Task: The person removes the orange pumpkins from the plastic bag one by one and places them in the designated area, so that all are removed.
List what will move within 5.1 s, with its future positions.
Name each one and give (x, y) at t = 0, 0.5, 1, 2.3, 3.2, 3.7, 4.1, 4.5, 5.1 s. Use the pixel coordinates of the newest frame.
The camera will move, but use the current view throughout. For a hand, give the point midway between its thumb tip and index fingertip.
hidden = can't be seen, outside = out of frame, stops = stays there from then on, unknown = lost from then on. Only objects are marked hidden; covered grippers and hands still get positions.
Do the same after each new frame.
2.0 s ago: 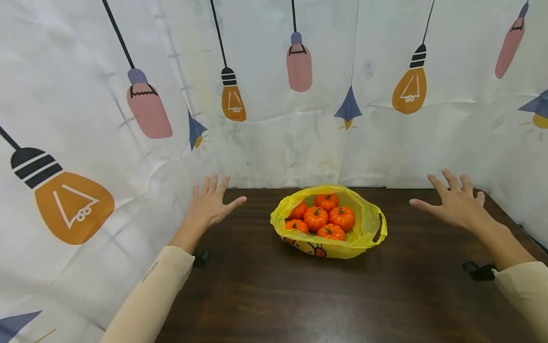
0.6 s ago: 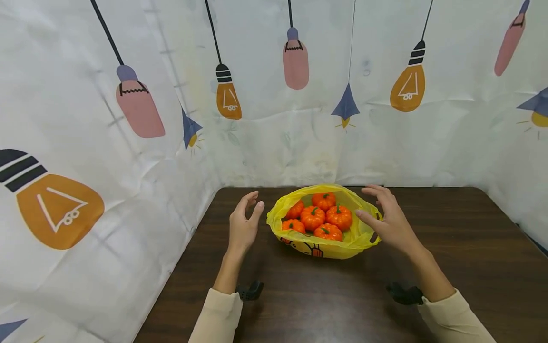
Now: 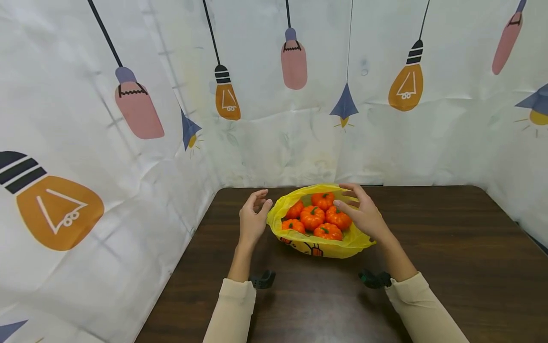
small orange pumpkin: (337, 218) (337, 218) (337, 218) (338, 216) (339, 212) (340, 208) (347, 200) (361, 195) (375, 195)
left hand: (261, 196) (269, 203) (273, 210) (275, 213) (276, 214) stops
right hand: (331, 194) (327, 198) (327, 206) (332, 216) (334, 213) (336, 207) (344, 200) (360, 195) (375, 195)

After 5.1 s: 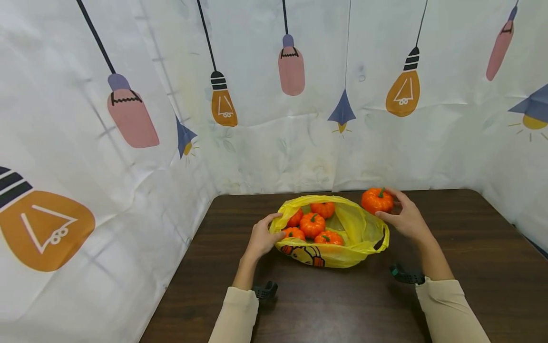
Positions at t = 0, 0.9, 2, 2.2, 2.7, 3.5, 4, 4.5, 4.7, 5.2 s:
small orange pumpkin: (377, 201) (387, 210) stops
right hand: (375, 201) (384, 209) (384, 212) (384, 211) (383, 210) (384, 209) (383, 194) (340, 209) (331, 218) (325, 233)

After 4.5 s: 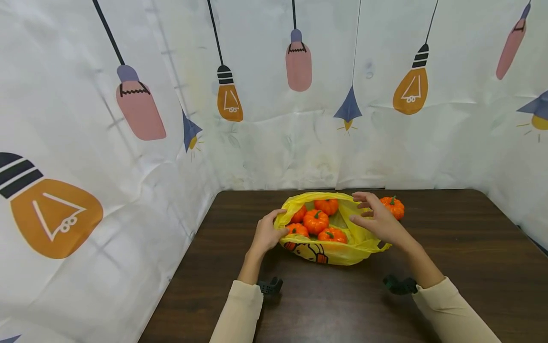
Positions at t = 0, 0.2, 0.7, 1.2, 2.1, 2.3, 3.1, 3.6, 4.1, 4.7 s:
small orange pumpkin: (332, 236) (332, 236) (332, 236) (332, 239) (332, 239) (332, 238) (339, 228) (346, 220) (355, 212) (379, 203)
right hand: (345, 206) (336, 215) (329, 230) (327, 237) (326, 239) (326, 238) (335, 226) (343, 218) (353, 210) (378, 200)

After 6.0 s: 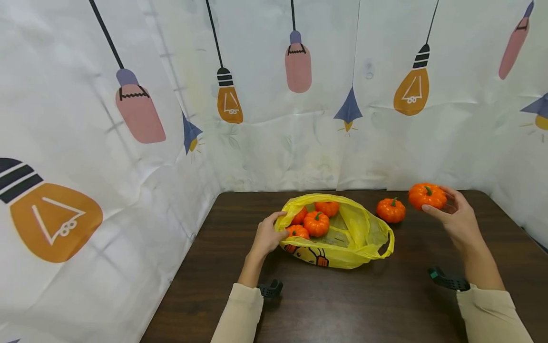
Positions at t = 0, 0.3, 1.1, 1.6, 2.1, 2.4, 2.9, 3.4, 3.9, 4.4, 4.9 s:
small orange pumpkin: (427, 197) (429, 201) (430, 208) (421, 209) stops
right hand: (427, 196) (430, 199) (431, 204) (422, 205) (422, 207) (422, 207) (424, 207) (433, 214) (410, 194) (346, 202) (322, 217)

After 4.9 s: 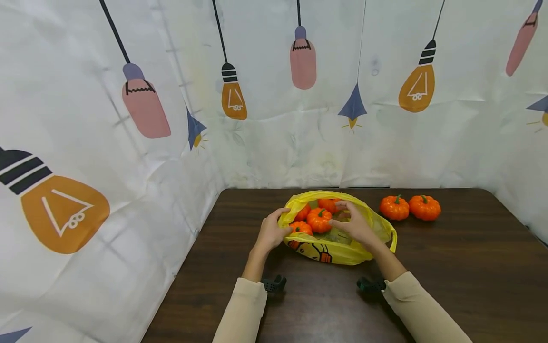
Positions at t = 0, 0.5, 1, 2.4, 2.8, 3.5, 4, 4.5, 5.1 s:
small orange pumpkin: (319, 220) (319, 220) (320, 220) (330, 219) (335, 219) (356, 215) (381, 211) (399, 209) (413, 211)
right hand: (325, 214) (316, 217) (315, 218) (325, 217) (331, 218) (355, 215) (383, 210) (401, 208) (415, 209)

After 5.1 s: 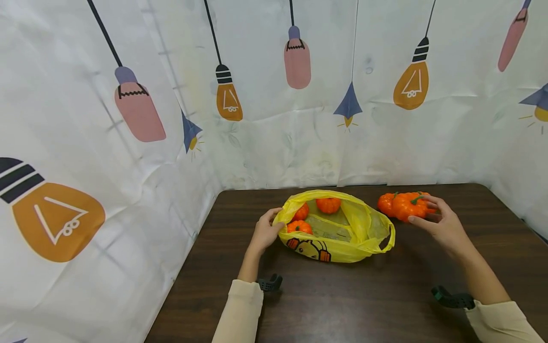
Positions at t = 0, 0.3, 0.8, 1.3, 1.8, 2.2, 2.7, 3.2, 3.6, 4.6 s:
small orange pumpkin: (410, 208) (414, 210) (415, 213) (414, 219) (412, 222) stops
right hand: (412, 206) (417, 208) (417, 213) (416, 219) (414, 222) (414, 222) (413, 222) (413, 222) (415, 194) (318, 213)

